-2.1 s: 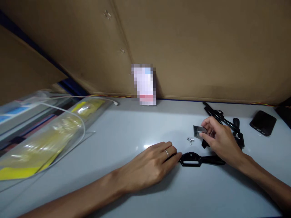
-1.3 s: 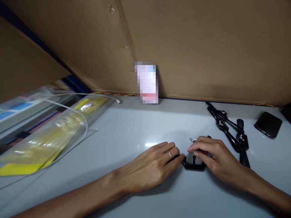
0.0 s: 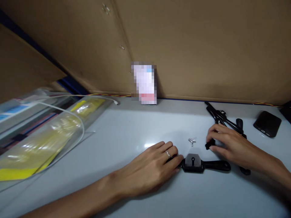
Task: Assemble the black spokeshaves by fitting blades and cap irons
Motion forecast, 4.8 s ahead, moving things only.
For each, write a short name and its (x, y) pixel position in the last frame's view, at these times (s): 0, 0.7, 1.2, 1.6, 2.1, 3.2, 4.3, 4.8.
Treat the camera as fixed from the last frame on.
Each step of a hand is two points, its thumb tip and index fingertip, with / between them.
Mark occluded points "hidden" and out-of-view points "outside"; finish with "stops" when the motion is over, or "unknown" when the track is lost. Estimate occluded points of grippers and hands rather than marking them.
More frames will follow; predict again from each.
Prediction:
black cap iron: (211, 144) (217, 145) (192, 163) stops
silver thumb screw: (192, 142) (192, 142) (192, 142) (192, 142) (192, 143) (193, 156) hidden hidden
right hand: (211, 145)/(208, 145) (214, 143)/(211, 147) (196, 161)/(199, 167) (198, 144)/(198, 148) (197, 140)/(195, 144) (203, 155)/(200, 165) (198, 157)/(188, 160) (196, 158)/(190, 169)

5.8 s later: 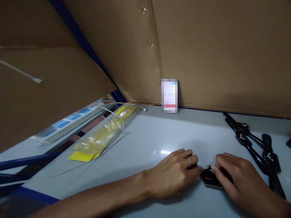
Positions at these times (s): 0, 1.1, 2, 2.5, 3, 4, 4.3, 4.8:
left hand: (199, 176)/(201, 175) (198, 175)/(202, 174) (198, 175)/(205, 172) (197, 176)/(204, 170) (194, 173)/(204, 165) (195, 172)/(199, 170) stops
right hand: (215, 166)/(219, 179) (214, 167)/(213, 176) (217, 170)/(219, 183) (223, 168)/(228, 184) (228, 180)/(216, 176) (224, 180)/(209, 178) (224, 176)/(211, 175) (227, 165)/(217, 167)

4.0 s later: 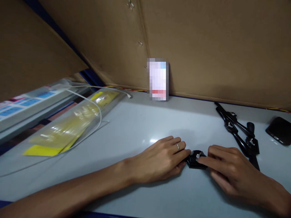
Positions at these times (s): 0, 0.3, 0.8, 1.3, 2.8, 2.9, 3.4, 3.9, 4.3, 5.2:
right hand: (212, 164)/(198, 163) (213, 160)/(200, 161) (215, 151)/(206, 153) (211, 162)/(196, 158) (214, 163)/(201, 159) (214, 164)/(201, 160) (214, 164)/(201, 160) (204, 171)/(192, 158) (198, 169)/(189, 162) (205, 168)/(207, 167)

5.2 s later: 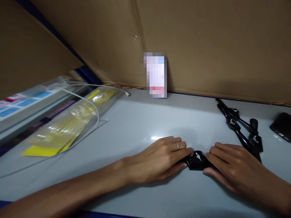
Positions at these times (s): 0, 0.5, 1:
right hand: (206, 167)/(208, 166) (207, 165)/(205, 159) (203, 159)/(192, 153)

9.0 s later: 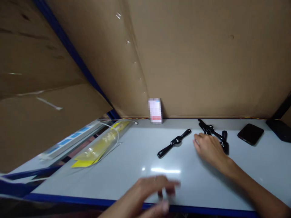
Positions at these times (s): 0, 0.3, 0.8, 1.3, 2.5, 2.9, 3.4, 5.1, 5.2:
black spokeshave: (176, 142) (176, 141) (175, 141) (176, 141) (198, 134) (199, 134) (202, 127) (194, 125) (194, 125)
black spokeshave: (225, 147) (225, 147) (225, 147) (225, 147) (224, 148) (227, 156) (192, 149) (176, 157) (174, 157)
black spokeshave: (208, 132) (208, 132) (208, 132) (208, 135) (185, 135) (176, 136) (181, 125) (179, 123) (179, 123)
black spokeshave: (211, 128) (211, 128) (211, 128) (211, 130) (192, 136) (187, 132) (191, 124) (186, 124) (186, 124)
left hand: (164, 201)/(173, 182) (170, 150)/(171, 143) (169, 144)/(173, 141) (167, 154)/(176, 139) (189, 150)/(192, 135) (188, 142)/(193, 137) (192, 129)/(197, 124) (169, 164)/(177, 153) (169, 162)/(179, 151)
right hand: (197, 140)/(196, 142) (205, 134)/(207, 134) (219, 129)/(223, 131) (213, 136)/(214, 132) (216, 137)/(219, 135) (217, 142)/(212, 142) (187, 147)/(184, 148) unknown

